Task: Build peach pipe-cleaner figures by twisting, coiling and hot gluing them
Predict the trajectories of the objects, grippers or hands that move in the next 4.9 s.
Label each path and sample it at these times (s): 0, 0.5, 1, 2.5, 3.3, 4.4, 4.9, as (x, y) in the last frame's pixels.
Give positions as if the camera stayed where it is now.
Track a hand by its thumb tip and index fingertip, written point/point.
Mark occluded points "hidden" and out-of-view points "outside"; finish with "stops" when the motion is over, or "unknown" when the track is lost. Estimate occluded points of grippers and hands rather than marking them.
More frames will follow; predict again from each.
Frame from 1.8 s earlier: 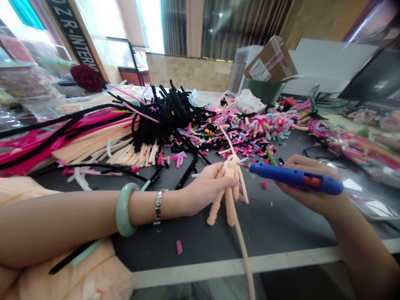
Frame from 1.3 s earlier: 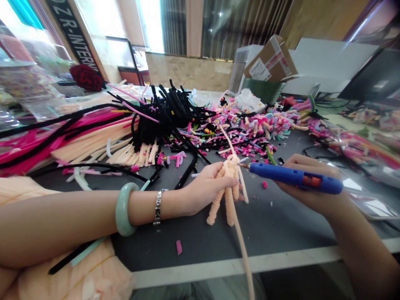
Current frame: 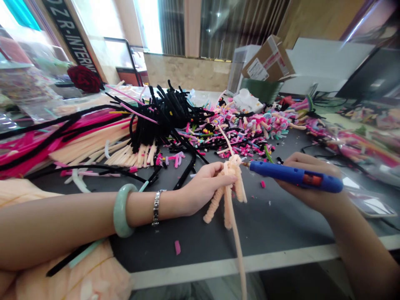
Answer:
blue hot glue gun: (292, 175) (298, 175) (299, 175) (298, 176) (297, 176) (298, 146) (300, 144)
left hand: (239, 177)/(235, 177) (235, 169)/(235, 181) (229, 168)/(233, 179) (225, 169)/(230, 178) (226, 168)/(230, 179) (239, 171)/(237, 180) (237, 172)/(235, 178)
right hand: (276, 179)/(285, 180) (278, 177)/(288, 180) (275, 178)/(288, 179) (274, 180)/(282, 180) (273, 179)/(286, 182) (284, 154)/(297, 158) (285, 148)/(291, 145)

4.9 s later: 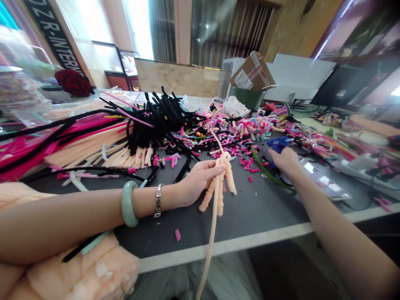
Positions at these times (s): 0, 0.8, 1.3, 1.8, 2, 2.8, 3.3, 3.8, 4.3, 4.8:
left hand: (227, 167)/(226, 173) (232, 169)/(223, 169) (233, 172)/(221, 168) (235, 175)/(222, 170) (234, 174)/(223, 170) (230, 167)/(226, 174) stops
right hand: (268, 148)/(273, 146) (222, 191)/(239, 196) (225, 187)/(229, 194) (238, 179)/(232, 182) (237, 176)/(234, 183) (239, 168)/(237, 177) (238, 168)/(237, 167) (241, 170)/(244, 172) (243, 178)/(242, 177) (244, 173)/(241, 172)

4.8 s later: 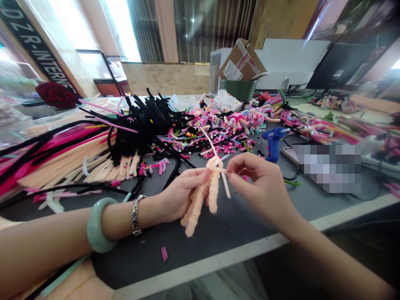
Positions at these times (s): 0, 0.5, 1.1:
left hand: (213, 171)/(215, 184) (214, 172)/(214, 186) (215, 176)/(212, 194)

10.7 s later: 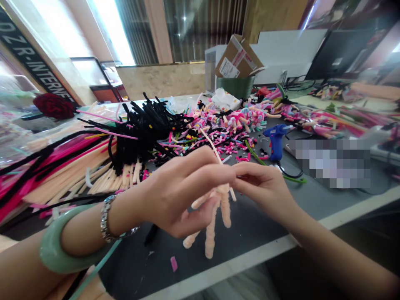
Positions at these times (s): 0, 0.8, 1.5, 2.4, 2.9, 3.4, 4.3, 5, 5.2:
left hand: (215, 195)/(240, 183) (215, 166)/(217, 143) (225, 183)/(223, 159) (219, 170)/(227, 149) (219, 172)/(226, 147) (222, 171)/(224, 151) (212, 173)/(225, 154) (215, 174)/(221, 155) (218, 175)/(217, 149)

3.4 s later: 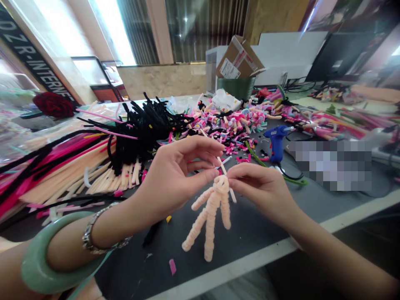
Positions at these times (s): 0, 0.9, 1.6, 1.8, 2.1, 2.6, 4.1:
left hand: (223, 172)/(225, 152) (213, 174)/(226, 155) (216, 175)/(222, 156) (218, 176)/(218, 150) (223, 179)/(218, 148) (216, 169)/(216, 149) (218, 168)/(222, 163)

